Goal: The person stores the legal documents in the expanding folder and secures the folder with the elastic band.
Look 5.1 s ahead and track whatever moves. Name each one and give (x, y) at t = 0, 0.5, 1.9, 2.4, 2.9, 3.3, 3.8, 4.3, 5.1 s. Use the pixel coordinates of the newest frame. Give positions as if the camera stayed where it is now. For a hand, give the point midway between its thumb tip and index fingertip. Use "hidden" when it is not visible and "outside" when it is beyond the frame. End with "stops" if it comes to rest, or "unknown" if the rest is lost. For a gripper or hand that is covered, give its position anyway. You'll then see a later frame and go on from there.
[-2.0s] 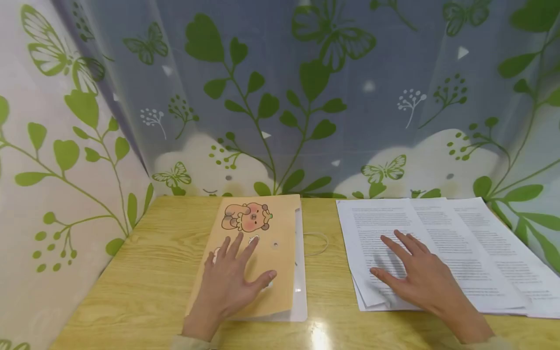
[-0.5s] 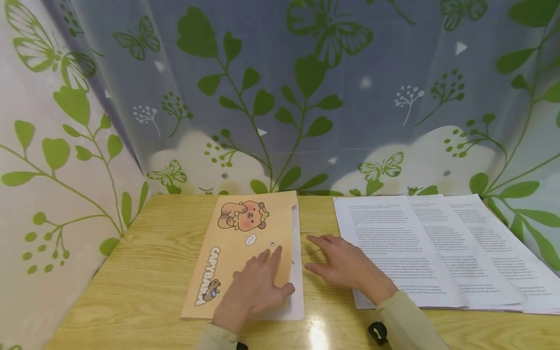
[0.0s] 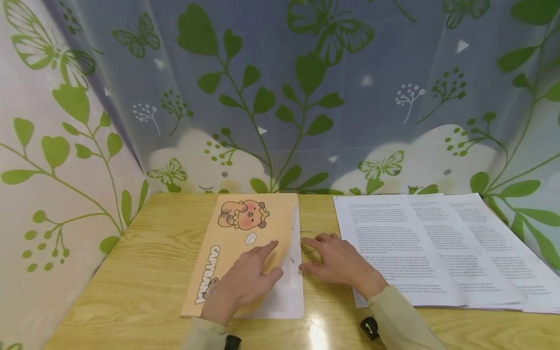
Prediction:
orange capybara expanding folder: (248, 251) (248, 252) (249, 251) (250, 251) (254, 252) (260, 252) stops
left hand: (279, 249) (278, 249) (274, 253) (263, 239) (262, 240) (260, 235) (247, 230) stops
right hand: (300, 250) (298, 254) (299, 255) (298, 255) (302, 253) (309, 255) (310, 254) (326, 243) (367, 238)

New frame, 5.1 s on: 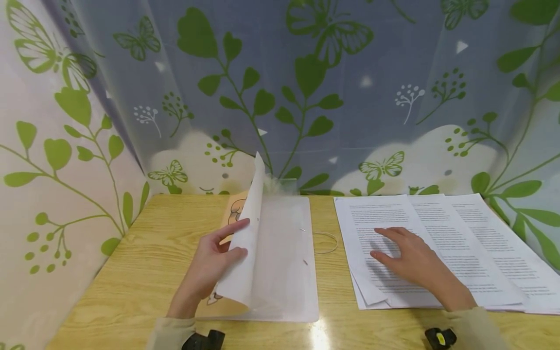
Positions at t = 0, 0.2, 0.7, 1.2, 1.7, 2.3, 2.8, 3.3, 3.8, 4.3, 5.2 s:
stapled printed document: (400, 247) (400, 247) (400, 247) (400, 247) (400, 246) (402, 246) (402, 245) (404, 249) (401, 248) (400, 245) (396, 230)
right hand: (367, 239) (374, 239) (393, 242) (406, 244) (408, 247) (410, 245) (412, 245) (416, 237) (417, 245) (420, 241) (428, 231)

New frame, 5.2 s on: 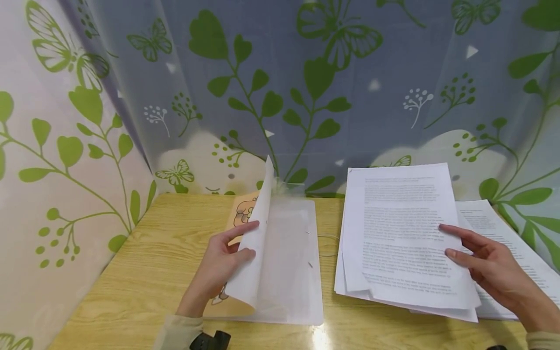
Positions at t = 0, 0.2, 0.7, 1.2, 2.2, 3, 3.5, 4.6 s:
stapled printed document: (403, 234) (400, 232) (392, 224) (371, 222) (338, 227) (325, 232) (317, 231) (308, 233)
right hand: (435, 235) (433, 235) (425, 228) (405, 225) (370, 225) (356, 224) (347, 222) (338, 213)

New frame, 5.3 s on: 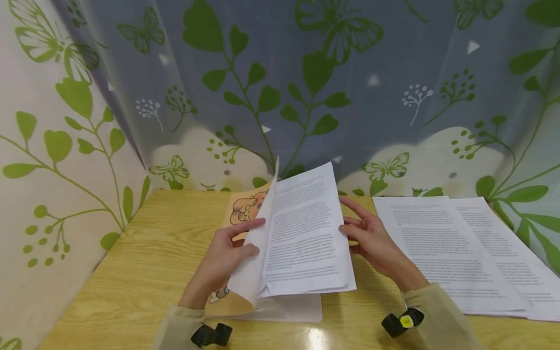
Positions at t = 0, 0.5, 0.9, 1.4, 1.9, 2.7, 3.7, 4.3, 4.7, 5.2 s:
stapled printed document: (302, 230) (294, 232) (290, 233) (286, 234) (282, 234) (277, 236) (275, 237) stops
right hand: (336, 210) (327, 210) (321, 212) (313, 212) (307, 214) (295, 218) (292, 219) (307, 220) (323, 222) (347, 226)

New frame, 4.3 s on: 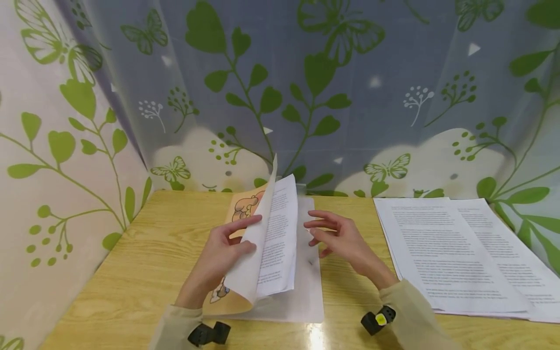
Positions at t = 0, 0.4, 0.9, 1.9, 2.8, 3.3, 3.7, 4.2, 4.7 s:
right hand: (308, 220) (324, 222) (348, 227) (396, 230) (429, 239) (448, 243) (459, 247) (463, 256) (466, 256)

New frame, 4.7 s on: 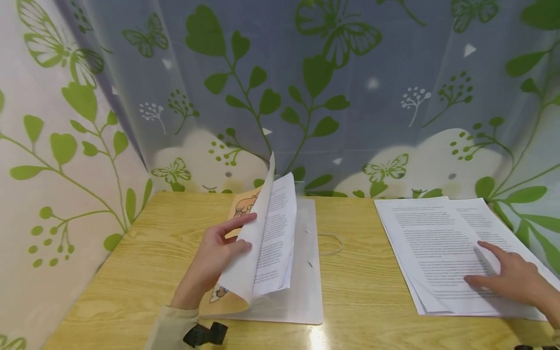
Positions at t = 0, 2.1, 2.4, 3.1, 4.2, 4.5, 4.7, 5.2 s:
stapled printed document: (449, 253) hidden (443, 256) (443, 244) (402, 239) (391, 239) (383, 239) (369, 239)

